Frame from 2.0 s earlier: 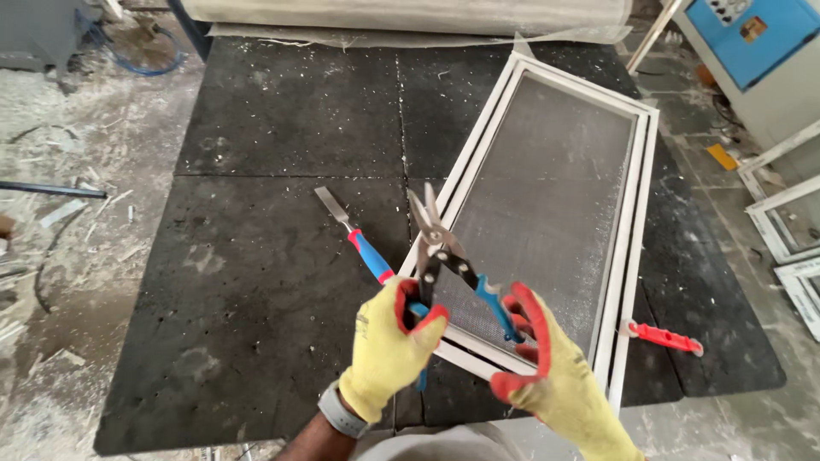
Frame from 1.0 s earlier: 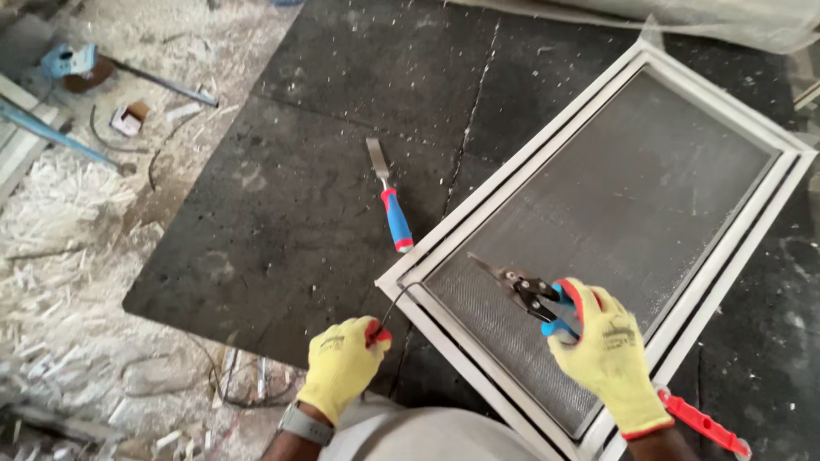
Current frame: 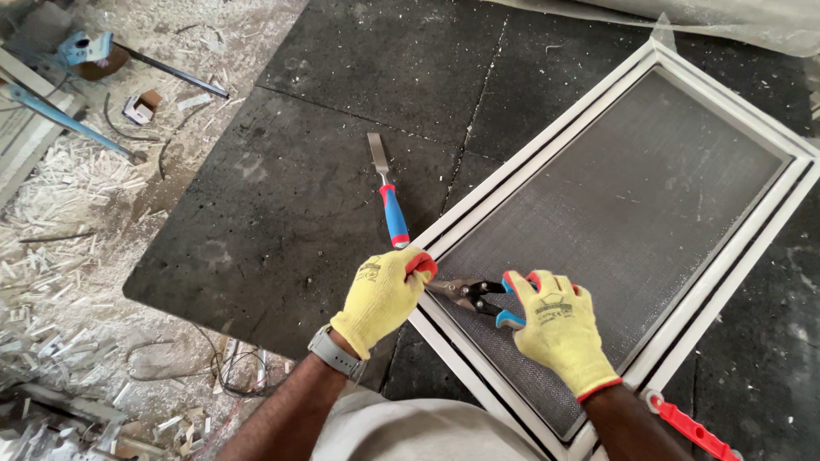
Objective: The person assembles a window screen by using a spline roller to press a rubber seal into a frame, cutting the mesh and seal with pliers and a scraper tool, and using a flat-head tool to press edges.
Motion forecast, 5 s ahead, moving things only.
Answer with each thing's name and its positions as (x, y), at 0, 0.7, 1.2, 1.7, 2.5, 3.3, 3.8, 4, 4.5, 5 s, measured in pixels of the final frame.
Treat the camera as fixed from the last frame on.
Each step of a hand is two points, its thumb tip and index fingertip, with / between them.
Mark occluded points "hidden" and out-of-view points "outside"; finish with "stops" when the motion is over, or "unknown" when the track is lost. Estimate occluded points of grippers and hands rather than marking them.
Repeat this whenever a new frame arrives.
blue-handled metal snips: (471, 295) (474, 302) (478, 300) (402, 319) (261, 291) (266, 282) stops
chisel with blue and red handle: (387, 190) (387, 190) (387, 190) (387, 190) (387, 190) (371, 187) (412, 271) (485, 306) (496, 349) (495, 346)
black rubber seal cord: (416, 278) (416, 277) (405, 253) (285, 209) (259, 201) (265, 193) stops
left hand: (422, 270)/(428, 269) (422, 265)/(427, 265) (399, 256)/(407, 251) (287, 214)/(282, 206) (256, 183)/(224, 144) (367, 204)/(382, 187) (420, 291)/(429, 291) (398, 246)/(412, 231) (394, 246)/(395, 238) (407, 247)/(405, 243)
right hand: (511, 325)/(510, 274) (504, 332)/(510, 281) (514, 329)/(516, 292) (432, 378)/(439, 298) (261, 339)/(285, 273) (375, 359)/(394, 327) (428, 324)/(455, 271) (476, 343)/(508, 301) (496, 381)/(507, 334) (500, 370)/(502, 322)

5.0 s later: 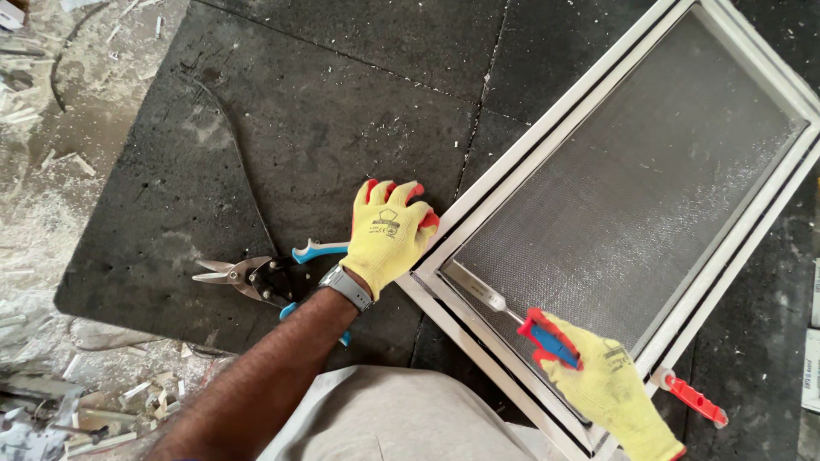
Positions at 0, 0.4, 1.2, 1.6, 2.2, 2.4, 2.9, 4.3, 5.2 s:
chisel with blue and red handle: (527, 325) (529, 322) (531, 315) (514, 303) (500, 296) (517, 290) (519, 296) (502, 267) (527, 288)
left hand: (430, 225)/(427, 220) (432, 224)/(428, 218) (434, 223)/(430, 214) (435, 219)/(430, 209) (432, 214)/(428, 205) stops
right hand: (542, 359)/(541, 308) (549, 355)/(541, 307) (545, 348)/(540, 294) (545, 352)/(528, 318) (523, 334)/(517, 302) (549, 330)/(538, 283) (546, 333)/(531, 287) (517, 268)/(524, 256) (562, 319)/(559, 282)

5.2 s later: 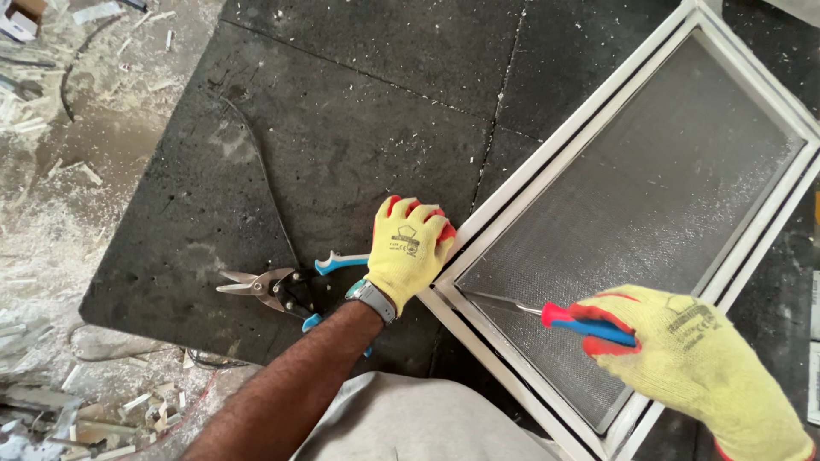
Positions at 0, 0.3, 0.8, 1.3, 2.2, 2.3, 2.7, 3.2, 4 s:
chisel with blue and red handle: (548, 314) (544, 302) (526, 286) (469, 253) (540, 278) (540, 278) (533, 273) (549, 316) (689, 393)
left hand: (449, 235)/(444, 226) (448, 235)/(443, 227) (449, 234)/(443, 224) (447, 238)/(445, 222) (449, 229)/(447, 220) (450, 229)/(447, 219) (450, 229)/(448, 221) (447, 230)/(446, 226) (440, 213)/(435, 210)
right hand: (587, 348)/(582, 309) (584, 331)/(578, 292) (563, 305)/(557, 270) (460, 221)/(474, 219) (639, 261)/(588, 270) (643, 253)/(589, 265) (626, 240)/(574, 248) (566, 317)/(552, 317) outside/(747, 450)

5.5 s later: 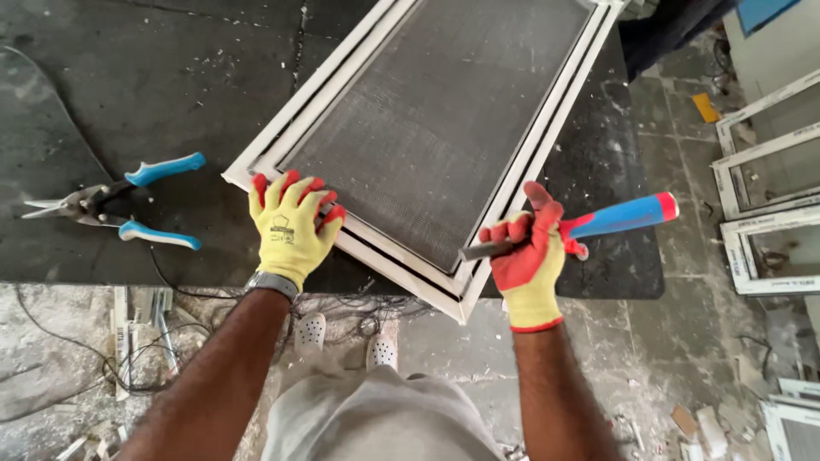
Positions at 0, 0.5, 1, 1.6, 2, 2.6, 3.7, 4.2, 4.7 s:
chisel with blue and red handle: (564, 230) (550, 233) (538, 237) (524, 231) (526, 237) (515, 227) (519, 226) (475, 249) (531, 200)
right hand: (551, 205)/(528, 195) (541, 222)/(514, 242) (543, 231)/(500, 249) (525, 225)/(493, 246) (526, 227)/(495, 248) (502, 221)/(482, 229) (514, 215)/(488, 237) (456, 239)/(459, 259) (521, 191)/(496, 212)

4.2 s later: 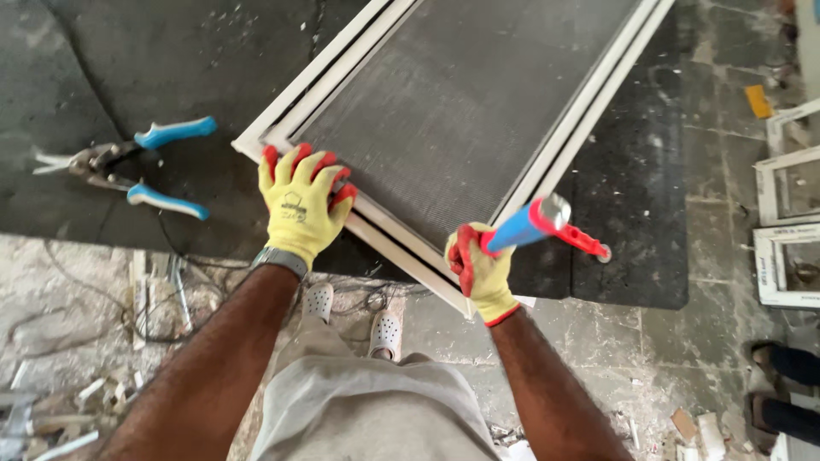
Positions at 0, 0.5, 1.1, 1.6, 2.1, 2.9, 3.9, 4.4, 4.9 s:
chisel with blue and red handle: (491, 243) (555, 197) (507, 217) (488, 225) (475, 257) (515, 224) (446, 208) (436, 194) (426, 181)
left hand: (349, 192)/(342, 174) (348, 197)/(339, 177) (348, 195)/(339, 175) (349, 196)/(340, 173) (345, 194)/(339, 174) (490, 241)/(532, 176) (451, 209)/(452, 207) (456, 223)/(455, 219) (410, 176)/(424, 176)
right hand: (472, 231)/(473, 252) (545, 187)/(517, 206) (477, 209)/(473, 235) (464, 218)/(460, 216) (445, 257)/(448, 256) (463, 237)/(467, 237) (503, 254)/(512, 248) (500, 243)/(507, 240) (493, 245)/(501, 241)

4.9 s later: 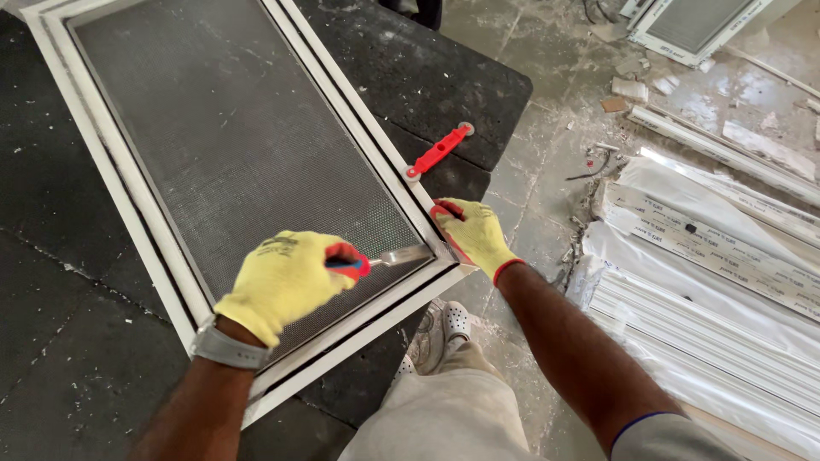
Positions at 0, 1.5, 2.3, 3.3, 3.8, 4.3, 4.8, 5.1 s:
chisel with blue and red handle: (361, 265) (360, 280) (394, 276) (376, 247) (383, 277) (394, 278) (400, 283) (401, 284)
left hand: (351, 280)/(355, 263) (351, 301)/(357, 281) (401, 290)/(394, 289) (380, 252)/(368, 246) (390, 277)/(376, 274) (398, 278)/(386, 269) (403, 282)/(389, 278) (404, 287)/(391, 285)

